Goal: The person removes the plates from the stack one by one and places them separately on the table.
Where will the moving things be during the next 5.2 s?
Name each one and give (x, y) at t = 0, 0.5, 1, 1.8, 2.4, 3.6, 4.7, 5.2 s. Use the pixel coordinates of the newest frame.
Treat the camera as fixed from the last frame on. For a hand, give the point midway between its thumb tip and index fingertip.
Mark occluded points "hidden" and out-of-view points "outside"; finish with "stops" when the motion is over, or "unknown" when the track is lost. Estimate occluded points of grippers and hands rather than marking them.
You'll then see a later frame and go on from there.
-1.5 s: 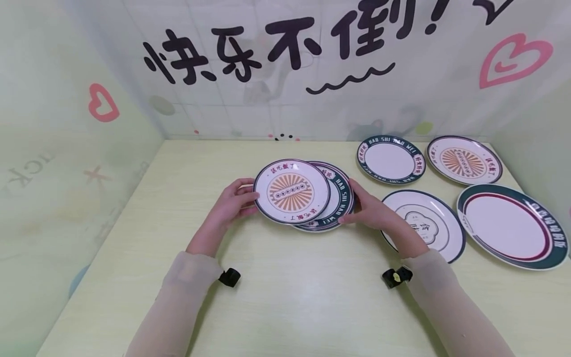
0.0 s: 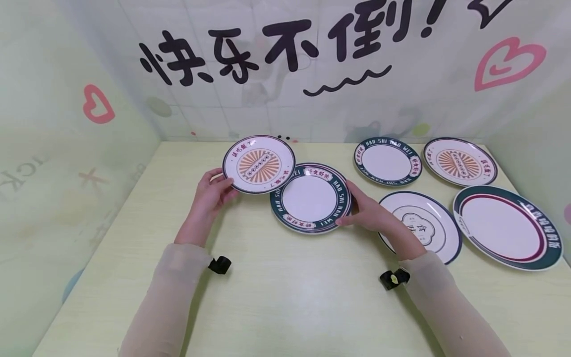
left hand: (221, 174) (216, 171) (214, 172) (215, 172) (219, 174) (227, 182) (249, 188) (257, 191)

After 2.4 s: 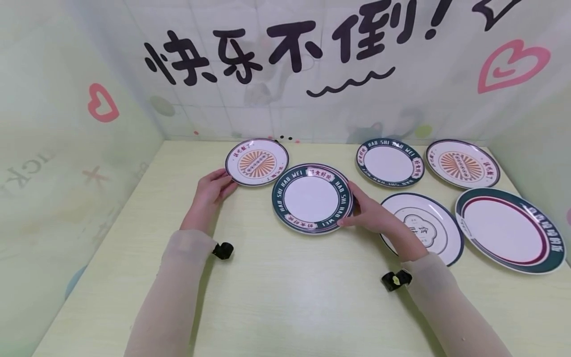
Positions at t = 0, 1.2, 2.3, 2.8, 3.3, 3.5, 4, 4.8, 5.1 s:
left hand: (222, 173) (229, 181) (251, 188) (260, 191) (266, 193) (268, 193) stops

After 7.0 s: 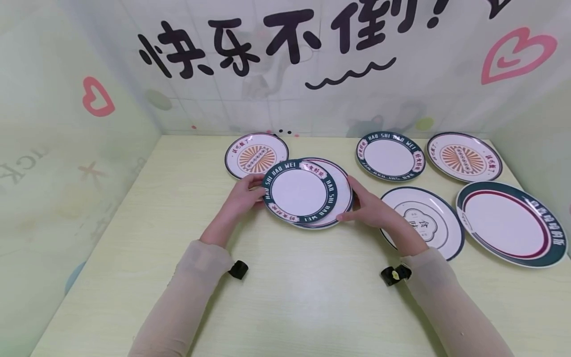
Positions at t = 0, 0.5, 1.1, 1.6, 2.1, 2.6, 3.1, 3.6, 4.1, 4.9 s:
small plate with teal lettered rim: (300, 191) (294, 192) (290, 190) (280, 185) (264, 174) (242, 166) (225, 159) (212, 156) (202, 155) (193, 159)
left hand: (258, 183) (253, 183) (248, 181) (238, 179) (220, 174) (201, 171) (185, 170) (175, 168) (168, 170) (164, 176)

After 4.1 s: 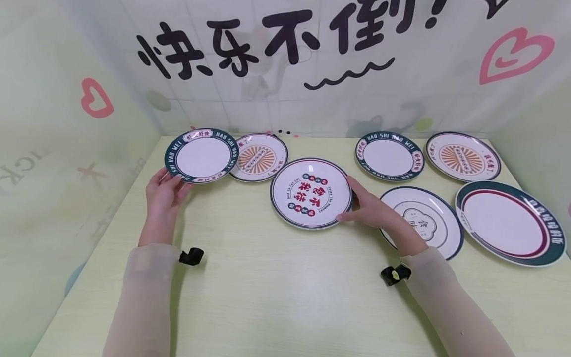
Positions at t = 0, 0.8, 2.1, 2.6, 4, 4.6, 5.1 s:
left hand: (168, 171) (163, 177) (164, 171) (166, 168) (189, 157) (200, 157) (213, 160)

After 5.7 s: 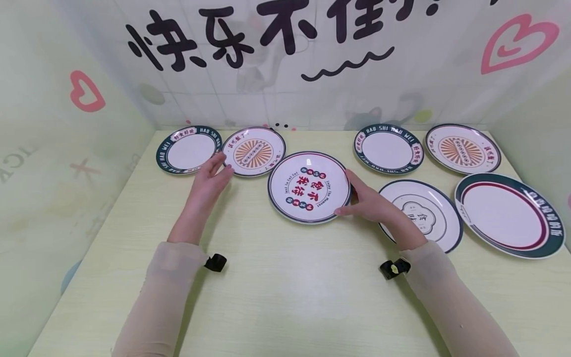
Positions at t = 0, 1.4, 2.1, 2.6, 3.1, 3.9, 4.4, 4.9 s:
white plate with red Chinese characters: (310, 187) (310, 187) (310, 187) (310, 187) (310, 187) (305, 188) (301, 188) (296, 187)
left hand: (220, 160) (237, 169) (253, 177) (263, 183) (266, 184) (260, 184) (256, 182) (250, 181)

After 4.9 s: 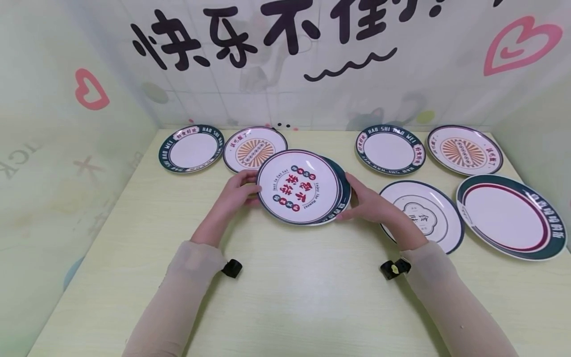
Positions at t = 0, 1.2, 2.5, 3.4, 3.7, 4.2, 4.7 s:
white plate with red Chinese characters: (298, 186) (274, 189) (227, 199) (209, 200) (204, 201) stops
left hand: (252, 180) (225, 183) (183, 194) (162, 201) (158, 202) stops

